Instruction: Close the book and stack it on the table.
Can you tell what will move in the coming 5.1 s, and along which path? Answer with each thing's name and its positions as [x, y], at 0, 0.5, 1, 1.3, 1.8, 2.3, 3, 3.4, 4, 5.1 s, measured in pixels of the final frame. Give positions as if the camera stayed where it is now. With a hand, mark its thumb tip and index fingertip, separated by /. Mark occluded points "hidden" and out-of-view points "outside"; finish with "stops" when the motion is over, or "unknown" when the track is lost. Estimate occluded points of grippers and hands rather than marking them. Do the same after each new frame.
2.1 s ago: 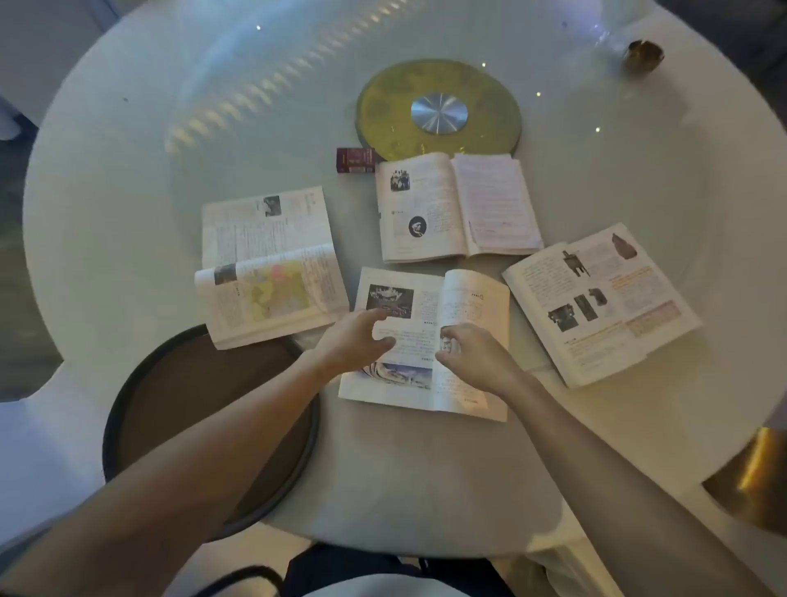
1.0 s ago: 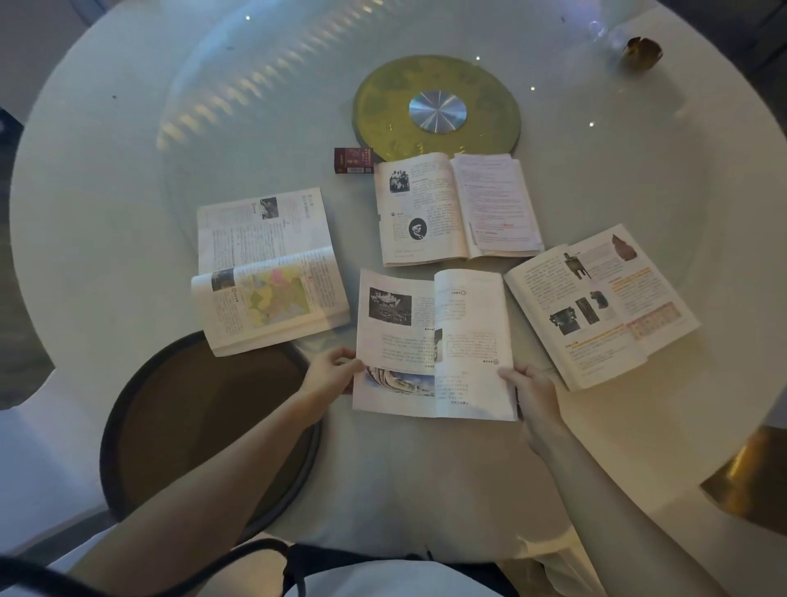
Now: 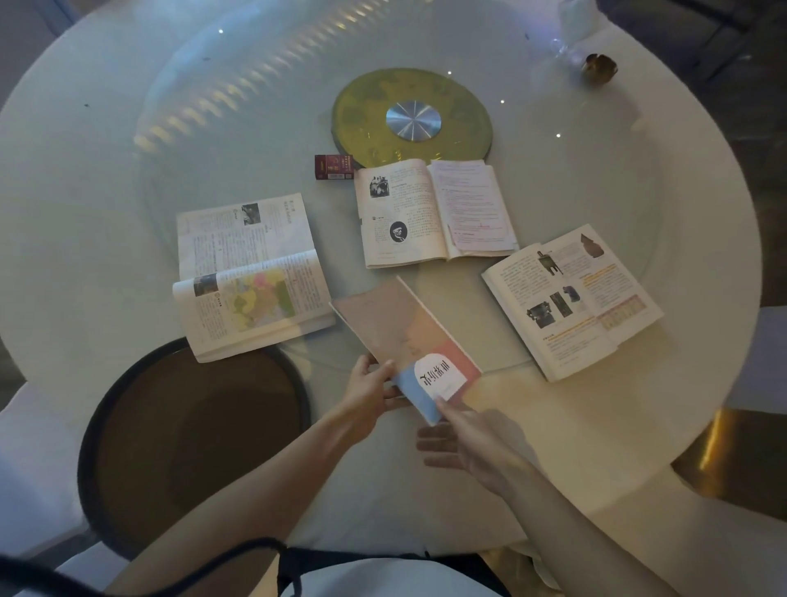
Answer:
tan World History textbook: [408, 345] [424, 381] [414, 367] [417, 365] [421, 340] [421, 340] [421, 340] [421, 340] [421, 340] hidden
Chinese History textbook with horses on the cover: [571, 300] [571, 300] [571, 300] [571, 300] [571, 300] [561, 300] [570, 302] [568, 297] [565, 302] [423, 351]
left hand: [399, 368]/[397, 364] [380, 361]/[369, 352] [370, 370]/[372, 371] [378, 363]/[381, 363] [406, 333]/[388, 323] [532, 317]/[530, 324] [561, 304]/[535, 308] [547, 284]/[537, 273] [555, 306]/[554, 302] [377, 374]/[380, 363]
right hand: [438, 401]/[429, 414] [479, 375]/[467, 352] [467, 336]/[466, 331] [453, 350]/[456, 346] [484, 324]/[480, 318] [627, 292]/[628, 283] [642, 316]/[630, 309] [634, 315]/[625, 310] [591, 304]/[578, 291] [465, 353]/[460, 350]

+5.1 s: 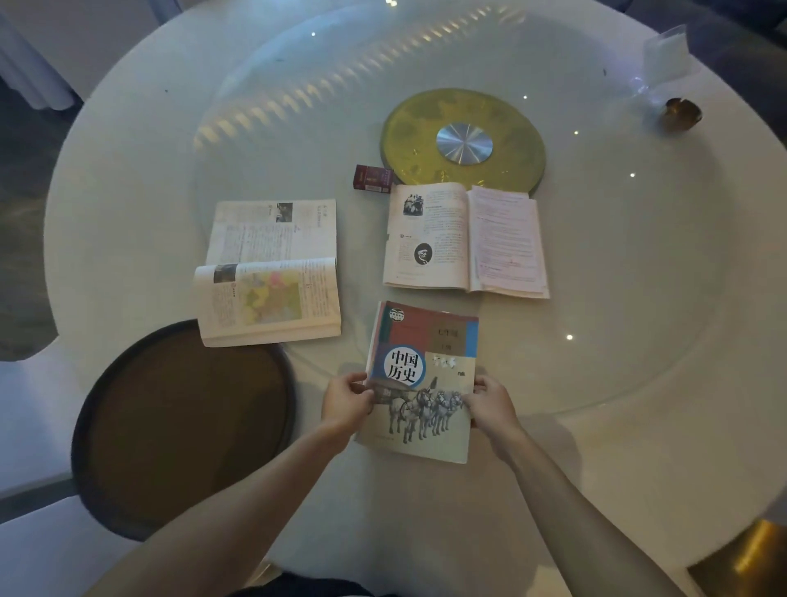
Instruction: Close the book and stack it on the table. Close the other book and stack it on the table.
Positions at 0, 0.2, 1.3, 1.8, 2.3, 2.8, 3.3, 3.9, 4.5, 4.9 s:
red and gold Chinese History textbook: [269, 268] [269, 268] [274, 271] [282, 284] [284, 286] [290, 275] [293, 278] [288, 274] [289, 278] [296, 277]
left hand: [368, 396]/[374, 384] [366, 393]/[373, 380] [234, 295]/[201, 285] [200, 318]/[196, 319] [194, 301]/[193, 296] [247, 296]/[256, 306] [269, 301]/[272, 313] [274, 291]/[268, 304] [265, 289]/[263, 297] [251, 270]/[238, 254]
right hand: [463, 394]/[459, 389] [458, 394]/[449, 389] [320, 293]/[345, 279] [343, 313]/[338, 316] [347, 284]/[341, 278] [318, 237]/[334, 238] [317, 263]/[324, 237] [329, 254]/[334, 230] [342, 263]/[346, 257] [365, 280]/[352, 278]

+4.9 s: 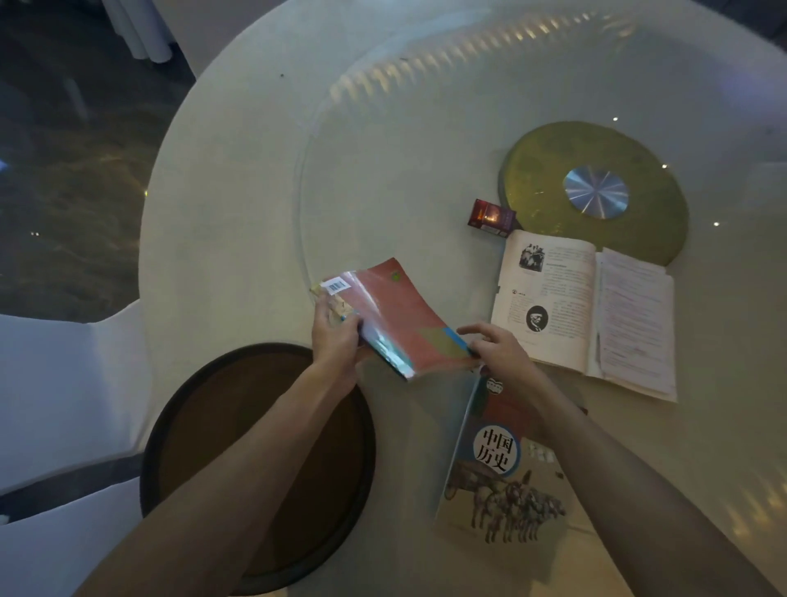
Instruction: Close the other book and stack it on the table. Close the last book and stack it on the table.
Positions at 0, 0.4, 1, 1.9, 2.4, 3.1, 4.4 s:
red and gold Chinese History textbook: [396, 320] [469, 312] [524, 352] [492, 445] [489, 444] [486, 461] [486, 461]
World History textbook with a warship on the cover: [590, 311] [590, 311] [590, 311] [590, 311] [590, 311] [590, 311] [619, 305]
left hand: [362, 315]/[346, 291] [398, 324]/[410, 317] [509, 366]/[492, 364] [473, 450]/[472, 432] [481, 463]/[475, 444] [508, 377]/[478, 368] [589, 300]/[585, 294]
right hand: [474, 343]/[458, 336] [543, 332]/[511, 322] [628, 381]/[620, 381] [575, 478]/[563, 469] [568, 491]/[552, 488] [630, 438]/[617, 440] [659, 370]/[654, 352]

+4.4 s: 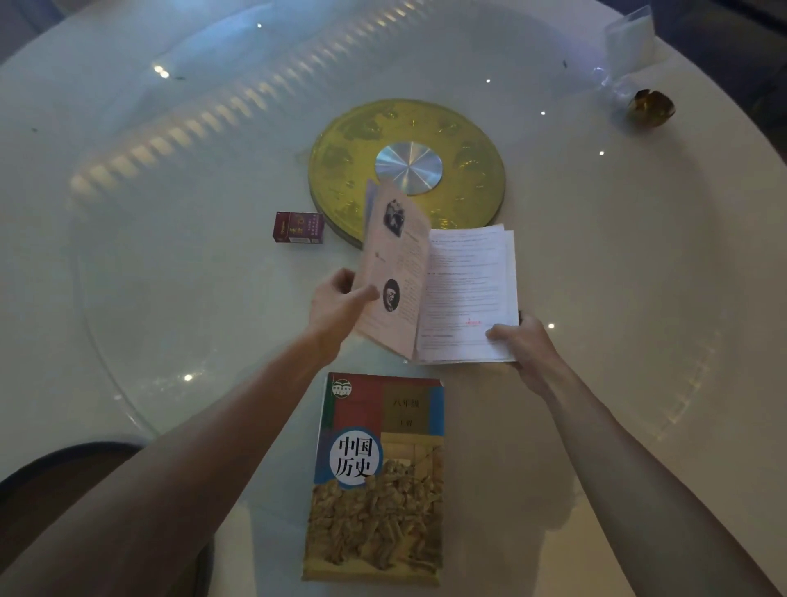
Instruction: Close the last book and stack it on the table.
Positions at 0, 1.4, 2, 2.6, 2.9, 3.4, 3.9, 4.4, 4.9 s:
World History textbook with a warship on the cover: [430, 286] [413, 333] [401, 458] [394, 458] [381, 501] [376, 491] [374, 467] [365, 406] [368, 396]
left hand: [379, 295]/[376, 289] [357, 392]/[360, 360] [348, 457]/[352, 434] [339, 456]/[343, 434] [324, 495]/[330, 471] [313, 495]/[329, 464] [328, 493]/[336, 455] [327, 426]/[332, 398] [306, 342]/[307, 336]
right hand: [487, 339]/[485, 319] [463, 397]/[456, 359] [440, 475]/[428, 424] [437, 455]/[433, 436] [429, 488]/[430, 498] [440, 497]/[442, 519] [433, 474]/[435, 498] [422, 421]/[427, 434] [419, 345]/[426, 350]

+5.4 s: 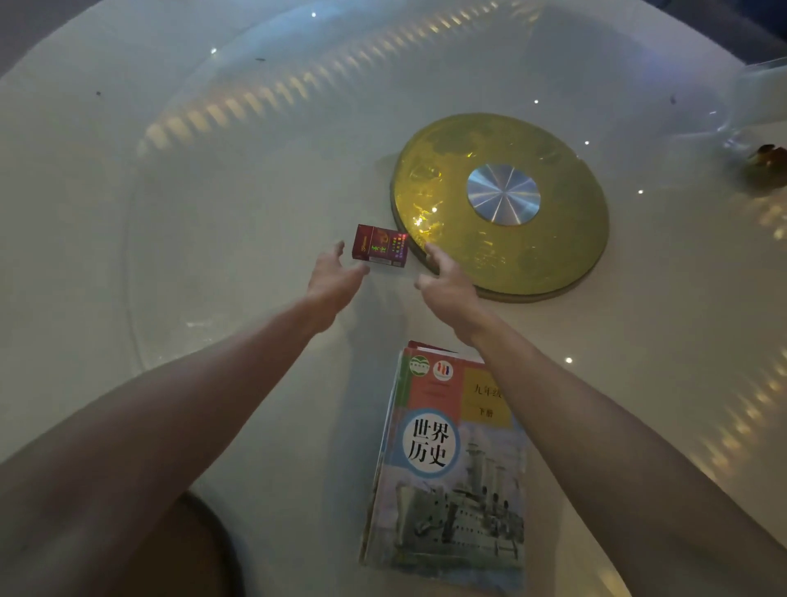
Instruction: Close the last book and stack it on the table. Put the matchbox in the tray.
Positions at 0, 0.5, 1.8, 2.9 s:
small dark red matchbox: [380, 245] [359, 278] [153, 558] hidden
left hand: [364, 266]/[346, 243] [344, 266]/[332, 259] [112, 566]/[126, 528] [387, 544]/[363, 443]
right hand: [418, 281]/[427, 245] [377, 279]/[393, 271] [147, 590]/[146, 587] [458, 557]/[485, 482]

